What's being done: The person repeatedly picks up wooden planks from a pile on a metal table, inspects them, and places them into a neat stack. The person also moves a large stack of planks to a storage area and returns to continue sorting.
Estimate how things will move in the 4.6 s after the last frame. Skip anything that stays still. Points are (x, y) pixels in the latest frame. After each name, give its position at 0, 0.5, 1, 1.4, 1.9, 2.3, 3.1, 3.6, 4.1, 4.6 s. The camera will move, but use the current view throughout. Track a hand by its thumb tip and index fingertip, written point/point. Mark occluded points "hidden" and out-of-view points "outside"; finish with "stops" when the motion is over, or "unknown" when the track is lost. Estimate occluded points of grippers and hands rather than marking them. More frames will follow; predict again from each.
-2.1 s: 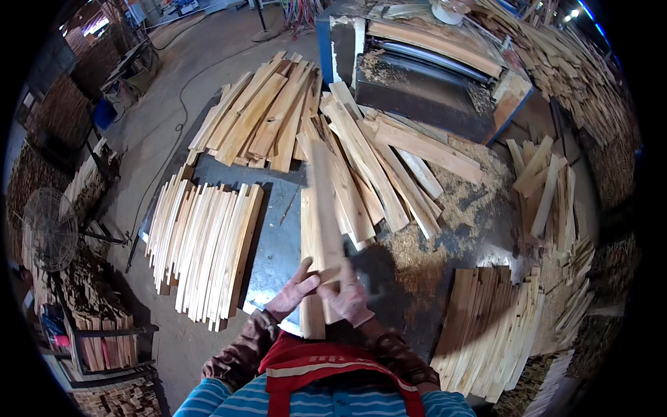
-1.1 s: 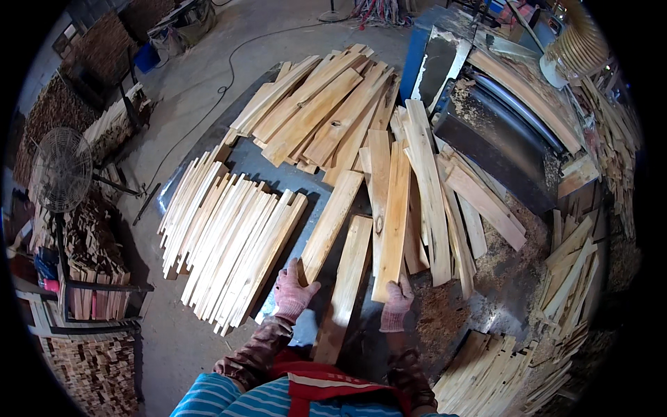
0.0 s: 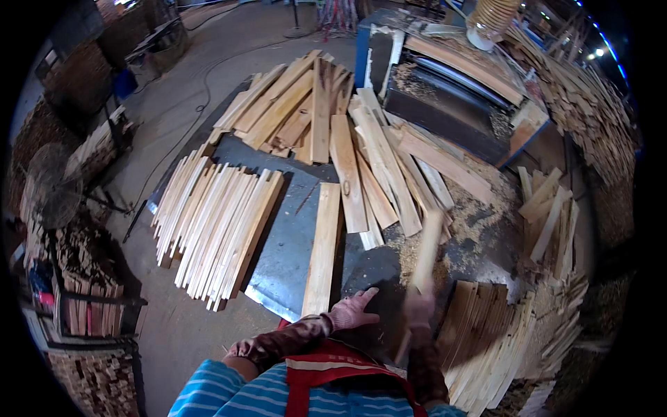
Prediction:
pale wooden plank: (422, 273) (447, 325) stops
wooden plank with dark knot: (348, 173) (345, 165) (330, 164) (303, 185) (314, 232) (313, 232) (313, 232) (313, 232) (304, 228) (279, 246)
yellowish wooden plank: (389, 172) (389, 172) (380, 166) (392, 209) (392, 227) (294, 234) (304, 234) (325, 120) stops
whitish wooden plank: (367, 214) (367, 214) (367, 214) (367, 214) (367, 214) (367, 214) (347, 176) (354, 207) (360, 214) (360, 227)
left hand: (377, 317)/(373, 286) (363, 237)/(339, 222) (334, 204)/(329, 195) (292, 220)/(303, 222) (318, 293)/(324, 301) (286, 237)/(293, 236) (292, 222)/(294, 224) (292, 194)/(288, 184) (306, 258)/(296, 242) (258, 251)/(289, 255)
right hand: (412, 289)/(420, 282) (435, 313)/(451, 303) (393, 225)/(401, 213) (401, 252)/(398, 245) (395, 284)/(397, 271) (347, 297)/(349, 280) (359, 242)/(375, 224) (359, 270)/(377, 259) (378, 275)/(377, 257) (374, 288)/(388, 265)

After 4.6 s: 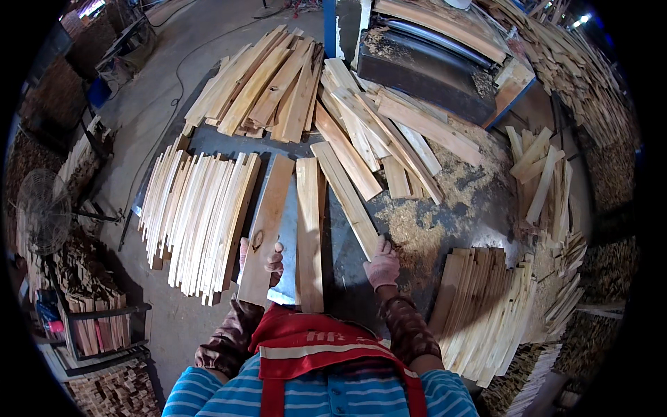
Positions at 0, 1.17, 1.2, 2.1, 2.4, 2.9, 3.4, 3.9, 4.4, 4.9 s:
wooden plank with dark knot: (266, 229) (239, 221) stops
whitish wooden plank: (347, 201) (442, 286) (442, 286) (442, 286) (442, 286) (442, 286) hidden hidden hidden hidden
knotty pale wooden plank: (375, 136) (375, 136) (375, 136) (367, 200) (351, 204) (371, 198) (435, 290) (443, 278) stops
tan wooden plank: (399, 149) (394, 143) (397, 144) (394, 221) (386, 224) (377, 226) (367, 227) (357, 208) (319, 204) (336, 214)
grainy wooden plank: hidden hidden hidden (415, 171) (415, 171) (415, 171) (415, 171) (417, 159) (412, 202) (401, 229)
left hand: (243, 238)/(275, 239) (303, 256)/(293, 260) (304, 257)/(293, 260) (359, 231)/(363, 228) (341, 244)/(346, 237) (351, 264)/(356, 250) (349, 253)/(344, 246) (334, 224)/(341, 231) (302, 238)/(287, 222) (390, 257)/(390, 249)
right hand: (367, 262)/(379, 237) (421, 204)/(442, 185) (420, 199)/(439, 180) (387, 269)/(378, 265) (378, 272)/(378, 268) (346, 239)/(387, 212) (427, 324)/(439, 315) (386, 204)/(405, 189) (411, 271)/(427, 249) (384, 315)/(411, 298)

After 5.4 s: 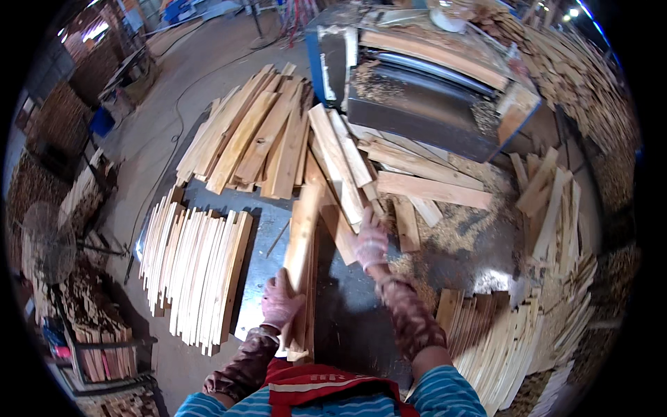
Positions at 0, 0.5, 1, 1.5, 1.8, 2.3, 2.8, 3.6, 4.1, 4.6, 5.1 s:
grainy wooden plank: (300, 242) (303, 246) (300, 278) (307, 285) (300, 279) hidden hidden hidden hidden hidden hidden
light pinkish wooden plank: (337, 164) (336, 179) (365, 258) (370, 275) (357, 281) (299, 271) (303, 286) stops
white knotted wooden plank: (350, 148) (350, 148) (350, 148) (350, 148) (350, 148) (370, 243) (329, 260) (249, 134) stops
pinkish wooden plank: hidden hidden (378, 231) (378, 231) (378, 231) (378, 231) (378, 231) (406, 251) (397, 273) (386, 257) (278, 122)
orange-brown wooden plank: (333, 214) (333, 214) (333, 214) (333, 214) (333, 214) (333, 214) (333, 214) (323, 208) (342, 215) (310, 243) (285, 247)
left hand: (303, 298)/(281, 269) (306, 305)/(282, 277) (282, 298)/(283, 287) (312, 302)/(313, 290) (353, 293)/(358, 286) (293, 304)/(289, 292) (337, 296)/(332, 276) (357, 257)/(329, 234) (360, 255)/(347, 238) (287, 315)/(306, 285) (292, 322)/(300, 291)
right hand: (351, 231)/(371, 212) (366, 235)/(376, 229) (387, 318)/(409, 299) (391, 317)/(395, 307) (383, 321)/(376, 314) (391, 275)/(406, 250) (339, 321)/(355, 299) (384, 318)/(399, 303) (398, 271)/(388, 257) (418, 280)/(429, 244) (273, 161)/(304, 131)

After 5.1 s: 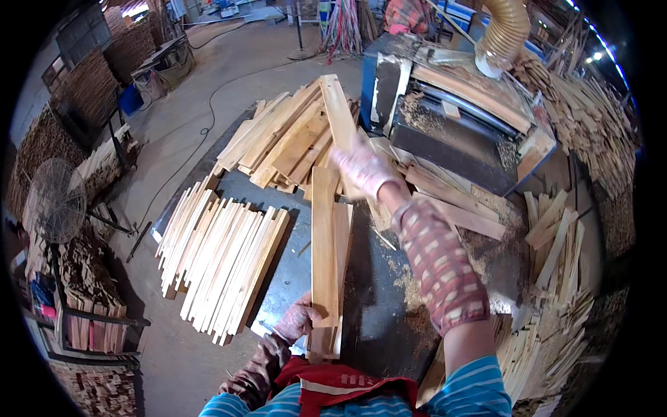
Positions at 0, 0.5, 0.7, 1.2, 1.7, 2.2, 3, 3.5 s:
orange-brown wooden plank: (325, 246) (331, 264) (341, 273) (336, 271) (301, 201) (347, 139) stops
freshly planed white plank: (450, 108) (450, 108) (450, 108) (450, 108) (450, 108) (450, 108) (469, 162) (457, 165)
left hand: (320, 318)/(331, 289) (349, 312)/(351, 290) (325, 288)/(315, 276) (337, 287)/(339, 276) (283, 226)/(286, 220) (366, 220)/(363, 209) (420, 178)/(421, 182) (403, 223)/(407, 219)
right hand: (339, 163)/(365, 143) (352, 271)/(353, 256) (357, 284)/(357, 273) (433, 356)/(452, 339) (437, 362)/(457, 347) (436, 366)/(460, 360) (472, 380)/(494, 371) (467, 298)/(476, 287)

